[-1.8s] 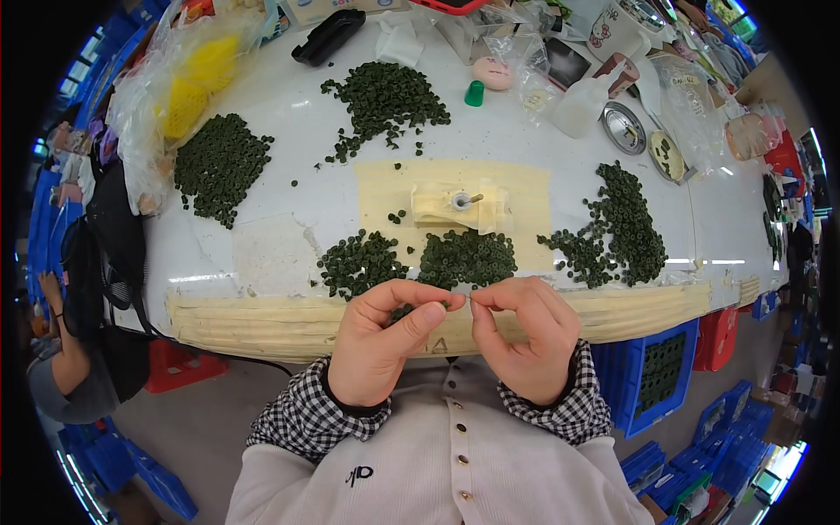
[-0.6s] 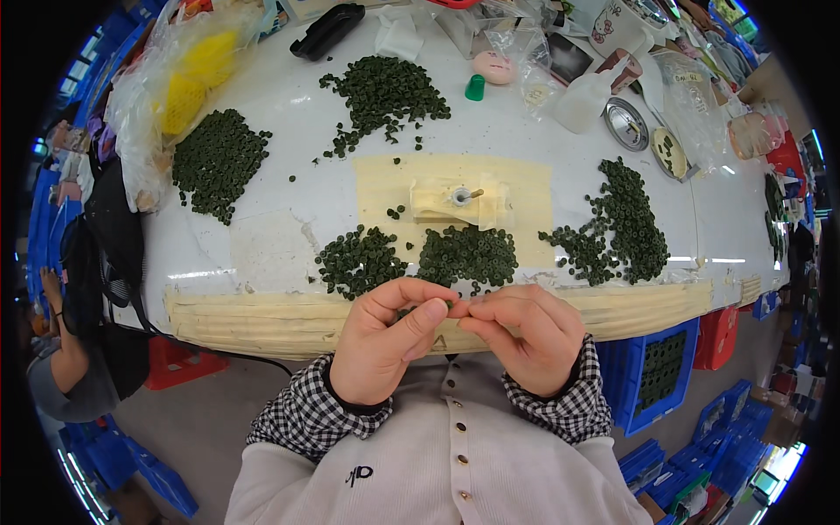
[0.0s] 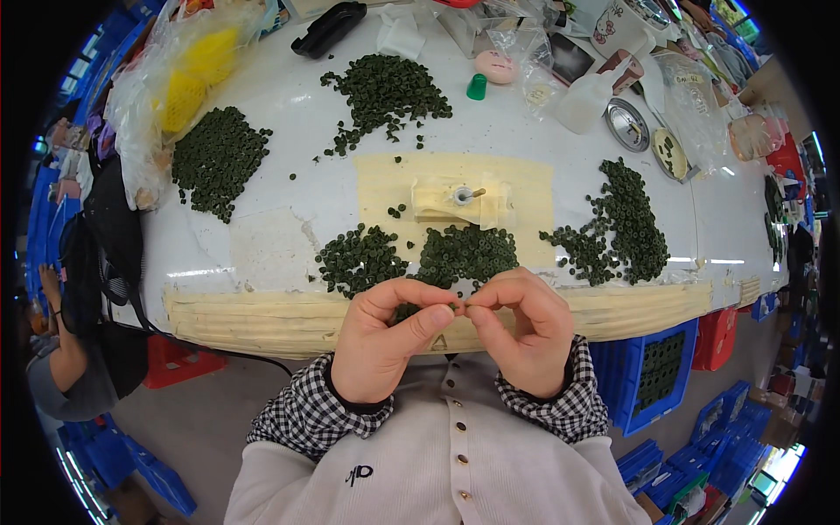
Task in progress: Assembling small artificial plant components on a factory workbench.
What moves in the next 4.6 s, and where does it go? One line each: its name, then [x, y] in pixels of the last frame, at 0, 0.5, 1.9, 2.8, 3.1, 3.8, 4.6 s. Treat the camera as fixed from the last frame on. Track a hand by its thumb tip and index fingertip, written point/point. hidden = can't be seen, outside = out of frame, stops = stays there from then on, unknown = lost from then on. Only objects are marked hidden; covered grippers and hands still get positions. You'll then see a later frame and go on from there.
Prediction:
handful of small green plant parts: [406, 312] [397, 319] [424, 323] [401, 327] [360, 311] [345, 317] hidden
small green plant piece: [455, 306] [457, 308] [466, 328] [456, 319] [412, 289] hidden hidden
left hand: [438, 314]/[445, 298] [446, 322]/[447, 306] [448, 324]/[465, 321] [445, 326]/[453, 314] [401, 300]/[407, 288] [334, 263]/[367, 257] [398, 309]/[415, 292]
right hand: [474, 311]/[477, 301] [475, 315]/[478, 305] [473, 328]/[473, 317] [468, 322]/[469, 308] [503, 290]/[502, 275] [467, 296]/[475, 288] [487, 291]/[488, 281]

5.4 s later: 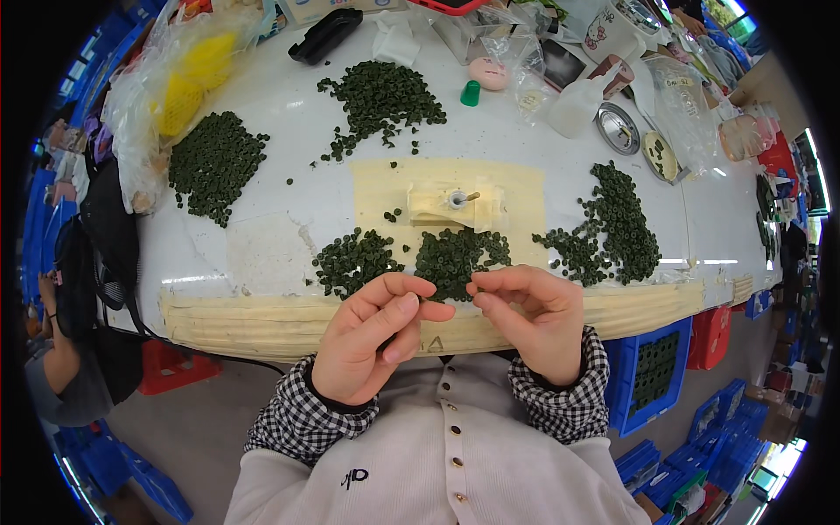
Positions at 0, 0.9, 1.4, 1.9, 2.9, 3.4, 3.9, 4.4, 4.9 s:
handful of small green plant parts: hidden [400, 315] [399, 322] [392, 321] [394, 322] [390, 331] [389, 332] [322, 305] [330, 327]
small green plant piece: hidden [442, 313] [447, 320] [447, 321] [447, 314] [445, 321] [446, 325] [368, 281] hidden
tiny green leaf disc: [474, 293] [454, 317] hidden hidden hidden hidden hidden hidden hidden
left hand: [404, 300]/[425, 289] [423, 316]/[432, 304] [435, 331]/[435, 313] [434, 327]/[438, 311] [436, 322]/[439, 308] [434, 328]/[440, 318] [434, 330]/[437, 326] [363, 290]/[365, 287] [336, 289]/[354, 260]
right hand: [483, 299]/[478, 275] [468, 323]/[464, 308] [462, 324]/[457, 314] [463, 321]/[469, 312] [459, 317]/[463, 309] [460, 325]/[463, 315] [458, 330]/[461, 318] [504, 284]/[510, 274] [473, 283]/[478, 275]

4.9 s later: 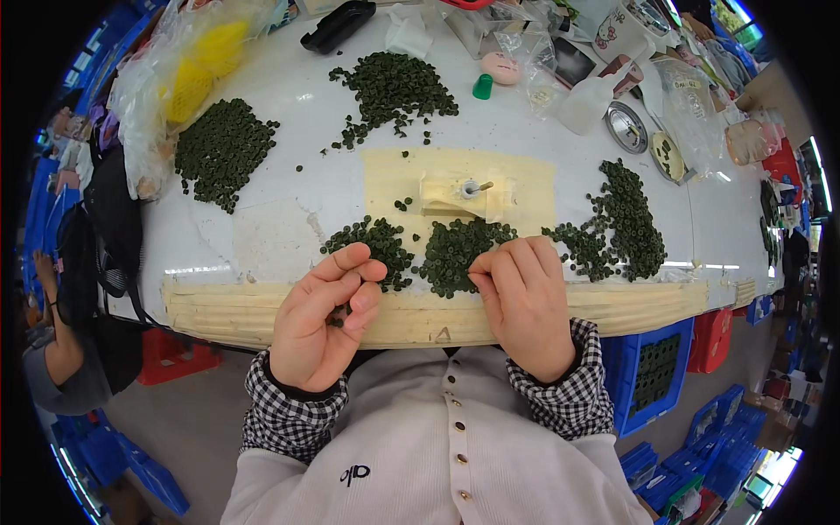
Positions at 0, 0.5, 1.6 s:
handful of small green plant parts: [337, 315] [403, 330] hidden
left hand: [345, 276]/[364, 247] [411, 275]/[444, 287] [434, 297]/[453, 279]
right hand: [482, 274]/[487, 266] [490, 290]/[487, 273] [486, 301]/[482, 283]

